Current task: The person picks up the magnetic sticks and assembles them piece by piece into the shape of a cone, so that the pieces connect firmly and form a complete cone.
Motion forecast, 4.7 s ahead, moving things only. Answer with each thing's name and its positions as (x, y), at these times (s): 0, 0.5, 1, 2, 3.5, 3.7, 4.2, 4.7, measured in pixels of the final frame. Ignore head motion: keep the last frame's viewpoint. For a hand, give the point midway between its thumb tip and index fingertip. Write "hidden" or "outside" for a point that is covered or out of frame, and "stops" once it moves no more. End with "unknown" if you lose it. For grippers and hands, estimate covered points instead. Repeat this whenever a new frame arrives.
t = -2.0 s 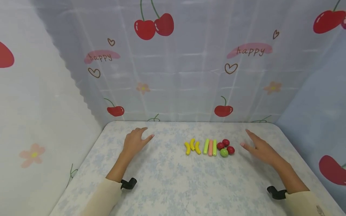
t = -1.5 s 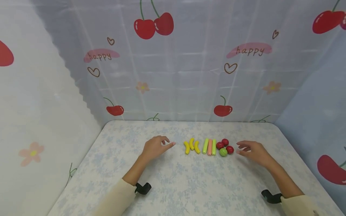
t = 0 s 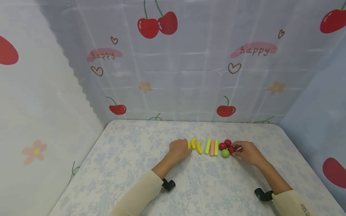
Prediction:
yellow curved magnetic stick: (189, 145) (187, 146) (186, 147) (183, 156) (186, 169) (186, 173) (185, 177) (184, 177)
red magnetic ball: (232, 149) (232, 149) (232, 149) (226, 146) (195, 158) (194, 161) (192, 164) (191, 164)
left hand: (189, 150) (187, 151) (187, 151) (185, 159) (189, 168) (190, 170) stops
right hand: (234, 151) (233, 152) (233, 151) (227, 146) (196, 159) (195, 161) (193, 165) (201, 153)

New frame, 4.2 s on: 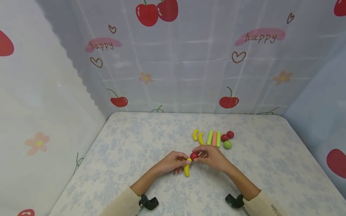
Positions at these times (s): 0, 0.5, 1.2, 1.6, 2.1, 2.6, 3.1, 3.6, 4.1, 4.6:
yellow curved magnetic stick: (195, 134) (195, 134) (195, 134) (194, 136) (192, 136) (191, 133) (195, 138) (200, 143) (200, 149) (199, 150)
right hand: (195, 157) (203, 146) (198, 133) (195, 134) (194, 136) (192, 133) (196, 140) (202, 144) (202, 150) (200, 152)

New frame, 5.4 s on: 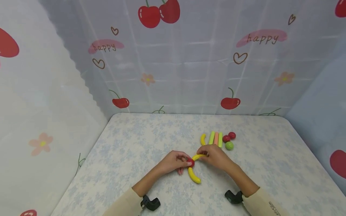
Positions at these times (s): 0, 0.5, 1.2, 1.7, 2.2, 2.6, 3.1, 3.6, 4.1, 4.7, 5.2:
yellow curved magnetic stick: (200, 156) (199, 157) (199, 157) (199, 157) (200, 158) (195, 157) (192, 157) (192, 156) (192, 156) (191, 158) (188, 160)
red magnetic ball: (191, 163) (190, 164) (190, 164) (190, 164) (190, 165) (187, 165) (185, 166) (185, 166) (185, 166) (185, 167) (183, 171)
green magnetic ball: (229, 146) (229, 146) (229, 146) (228, 146) (229, 147) (228, 147) (219, 151) (208, 156) (204, 157) (202, 157) (199, 157)
right hand: (200, 158) (203, 153) (229, 140) (231, 146) (230, 148) (229, 149) (221, 151) (209, 156) (205, 157) (204, 157) (202, 157)

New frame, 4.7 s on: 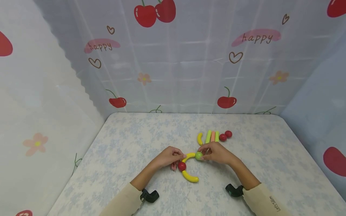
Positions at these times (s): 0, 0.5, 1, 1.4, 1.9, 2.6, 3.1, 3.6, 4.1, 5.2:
yellow curved magnetic stick: (189, 178) (189, 180) (189, 181) (190, 181) (191, 179) (191, 179) (191, 179) (192, 177) (194, 176) (202, 179)
yellow curved magnetic stick: (188, 157) (184, 159) (182, 160) (181, 160) (181, 160) (181, 160) (181, 159) (181, 159) (181, 159) (183, 169)
yellow curved magnetic stick: (200, 139) (200, 139) (200, 139) (200, 139) (200, 139) (197, 140) (195, 139) (200, 144) (201, 153) (198, 154)
red magnetic ball: (182, 166) (180, 170) (180, 172) (180, 172) (180, 171) (180, 171) (180, 171) (181, 171) (182, 171) (190, 179)
green magnetic ball: (198, 155) (195, 156) (193, 157) (191, 155) (191, 155) (191, 155) (191, 155) (190, 153) (188, 153) (187, 157)
right hand: (201, 156) (198, 156) (198, 156) (204, 148) (203, 136) (197, 141) (196, 141) (198, 145) (199, 152) (197, 155)

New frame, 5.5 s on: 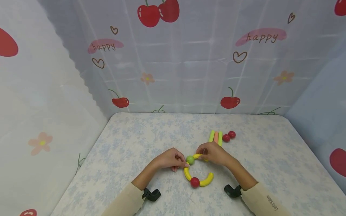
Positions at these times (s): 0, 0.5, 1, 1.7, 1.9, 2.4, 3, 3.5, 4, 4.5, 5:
yellow curved magnetic stick: (208, 181) (207, 181) (207, 181) (207, 180) (207, 178) (207, 175) (207, 167) stops
yellow curved magnetic stick: (187, 173) (187, 171) (187, 171) (186, 178) (187, 183) (189, 183) (193, 181) stops
yellow curved magnetic stick: (201, 156) (201, 156) (202, 157) (194, 158) (190, 159) (188, 160) (186, 159) stops
red magnetic ball: (195, 182) (195, 182) (195, 182) (197, 185) (200, 187) (202, 185) (206, 178) stops
green magnetic ball: (190, 160) (190, 160) (190, 160) (185, 164) (183, 169) stops
red magnetic ball: (226, 138) (226, 138) (226, 138) (226, 138) (226, 138) (226, 138) (226, 138) (226, 138) (225, 138) (225, 139) (218, 140)
left hand: (188, 166) (188, 153) (201, 155) (195, 158) (192, 160) (191, 160) (190, 158) stops
right hand: (199, 157) (208, 153) (217, 177) (212, 179) (210, 178) (208, 174) (208, 163) (223, 135) (227, 137) (227, 142) (219, 141)

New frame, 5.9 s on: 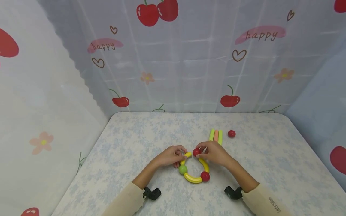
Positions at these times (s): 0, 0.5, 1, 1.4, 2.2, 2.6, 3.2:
yellow curved magnetic stick: (192, 179) (192, 179) (192, 179) (194, 178) (199, 178) stops
red magnetic ball: (205, 176) (205, 176) (205, 176) (205, 172) (209, 169) stops
right hand: (197, 154) (197, 154) (203, 162) (204, 160) (202, 157) (202, 157) (214, 139)

